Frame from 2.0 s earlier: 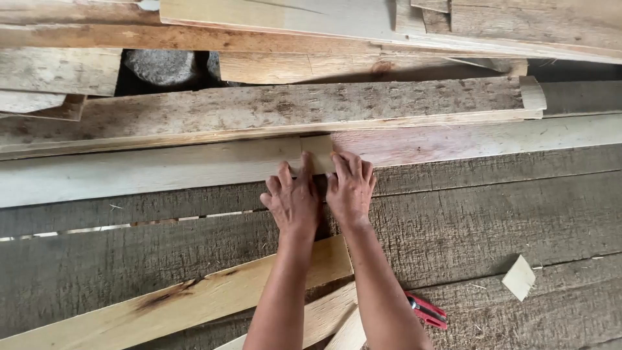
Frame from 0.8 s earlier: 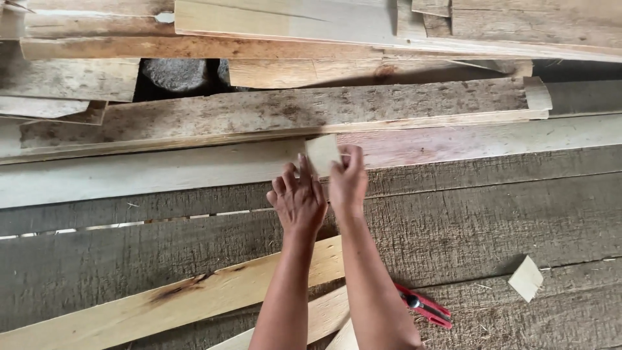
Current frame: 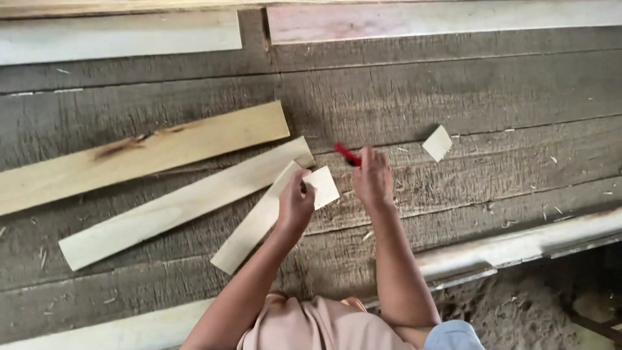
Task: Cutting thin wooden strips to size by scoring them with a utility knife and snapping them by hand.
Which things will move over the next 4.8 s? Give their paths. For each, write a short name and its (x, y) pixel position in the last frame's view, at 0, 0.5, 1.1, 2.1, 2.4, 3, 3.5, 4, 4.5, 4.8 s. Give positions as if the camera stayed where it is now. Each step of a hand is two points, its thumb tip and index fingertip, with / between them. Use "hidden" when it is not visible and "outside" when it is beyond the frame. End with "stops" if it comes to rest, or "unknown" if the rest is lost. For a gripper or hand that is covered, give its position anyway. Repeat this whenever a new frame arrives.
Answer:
small rectangular wood piece: (321, 187) (305, 191) (304, 205) (325, 196) (325, 193) (314, 202) (316, 208) (316, 200) (325, 196) (323, 196)
red utility knife: (351, 157) (352, 189) (356, 194) (352, 199) (344, 199) (354, 186) (355, 189) (355, 197) (348, 204) (336, 201)
left hand: (314, 189)/(309, 173) (272, 211)/(282, 180) (303, 199)/(302, 195) (321, 209)/(316, 181) (327, 208)/(314, 180) (273, 200)/(286, 168) (307, 215)/(317, 197) (306, 206)/(296, 192) (327, 214)/(316, 185) (329, 207)/(314, 182)
right hand: (357, 167)/(360, 160) (339, 199)/(347, 192) (343, 200)/(351, 193) (350, 201)/(352, 197) (344, 201)/(345, 194) (345, 191)/(351, 183) (350, 193)/(353, 185) (347, 198)/(353, 192) (348, 203)/(349, 200) (338, 201)/(339, 195)

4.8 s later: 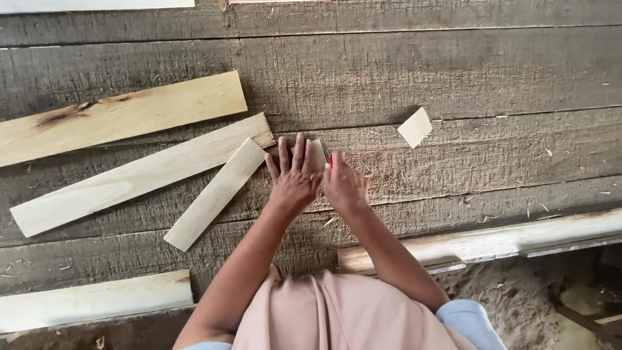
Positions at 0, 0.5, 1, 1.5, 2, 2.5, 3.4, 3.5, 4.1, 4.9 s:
red utility knife: (331, 162) (328, 160) (326, 158) (331, 171) (333, 181) (342, 178) (324, 144) (326, 148) (333, 174) (325, 145)
left hand: (320, 169)/(308, 142) (316, 174)/(310, 143) (313, 170)/(309, 142) (317, 170)/(307, 142) (320, 167)/(306, 138) (317, 168)/(308, 139) (317, 166)/(309, 135) (317, 164)/(309, 134) (320, 159)/(307, 129) (315, 162)/(311, 133)
right hand: (331, 164)/(332, 157) (326, 163)/(329, 160) (326, 166)/(329, 162) (333, 180)/(335, 176) (337, 190)/(339, 189) (337, 180)/(343, 177) (326, 155)/(329, 153) (326, 164)/(332, 159) (340, 186)/(340, 183) (327, 149)/(330, 149)

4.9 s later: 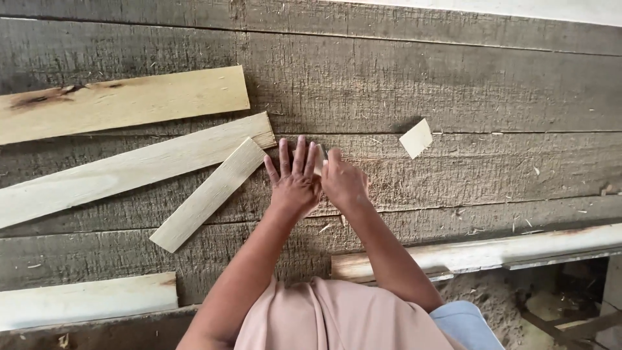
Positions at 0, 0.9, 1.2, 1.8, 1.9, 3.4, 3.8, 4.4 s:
red utility knife: (326, 157) (329, 177) (327, 191) (324, 156) (323, 156) (331, 210) (335, 203) (328, 182)
right hand: (328, 162)/(331, 162) (334, 188)/(338, 181) (337, 201)/(337, 197) (327, 162)/(330, 160) (327, 162)/(330, 161) (327, 198)/(328, 187) (330, 185)/(335, 182) (322, 166)/(324, 165)

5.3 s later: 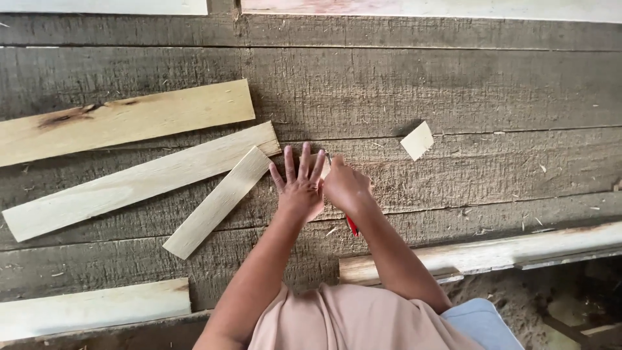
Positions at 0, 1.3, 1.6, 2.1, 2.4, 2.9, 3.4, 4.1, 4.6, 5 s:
small rectangular wood piece: (323, 169) (331, 174) (268, 104) outside outside outside outside outside outside outside
red utility knife: (341, 196) (412, 177) stops
left hand: (320, 179)/(320, 151) (318, 160)/(313, 142) (279, 112)/(269, 87) (264, 20)/outside (264, 25)/outside (261, 26)/(261, 2) (272, 5)/outside (259, 21)/outside (264, 29)/outside (270, 25)/outside
right hand: (325, 180)/(335, 170) (329, 165)/(336, 151) (298, 133)/(311, 109) (293, 30)/(298, 4) (283, 32)/(291, 12) (286, 37)/(288, 27) (285, 31)/(289, 24) (287, 26)/(285, 4) (292, 29)/(289, 6) (286, 23)/outside

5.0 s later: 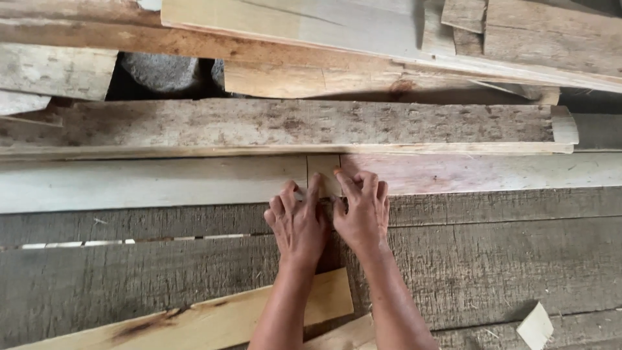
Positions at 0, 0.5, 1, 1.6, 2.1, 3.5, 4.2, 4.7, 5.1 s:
small rectangular wood piece: (324, 175) (322, 158) (315, 255) stops
medium pale wooden strip: (336, 337) (336, 337) (336, 337) (336, 337) (336, 337) outside outside outside outside
left hand: (322, 204)/(315, 176) (320, 202)/(313, 171) (314, 221)/(309, 189) outside outside/(255, 345) outside/(273, 347) outside/(254, 334) outside outside
right hand: (338, 198)/(338, 175) (338, 193)/(337, 172) (346, 222)/(355, 188) (371, 349)/(369, 309) outside (420, 316)/(418, 302) (410, 331)/(409, 308) (381, 335)/(371, 323) outside/(349, 348)

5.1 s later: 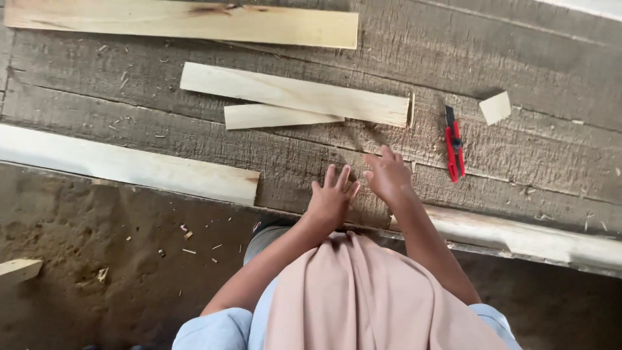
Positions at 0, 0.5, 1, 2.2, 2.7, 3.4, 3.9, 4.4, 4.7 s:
red utility knife: (454, 143) (454, 143) (454, 143) (454, 143) (454, 143) (496, 149) (463, 155) (456, 165) (457, 163)
long yellowish wooden strip with dark knot: (182, 20) (182, 20) (182, 20) (283, 66) (332, 89) (350, 135) (345, 134) (305, 139) (308, 139)
left hand: (350, 205)/(355, 185) (331, 181)/(339, 166) (296, 115)/(295, 70) (302, 108)/(312, 86) (320, 139)/(333, 102) (359, 183)/(370, 138) (343, 191)/(352, 147) (337, 171)/(346, 155) (339, 172)/(347, 156)
right hand: (367, 175)/(367, 161) (365, 161)/(365, 148) (367, 115)/(372, 84) (403, 106)/(410, 85) (436, 138)/(424, 117) (454, 166)/(464, 161) (422, 182)/(427, 179) (426, 188)/(432, 185) (425, 189)/(428, 182)

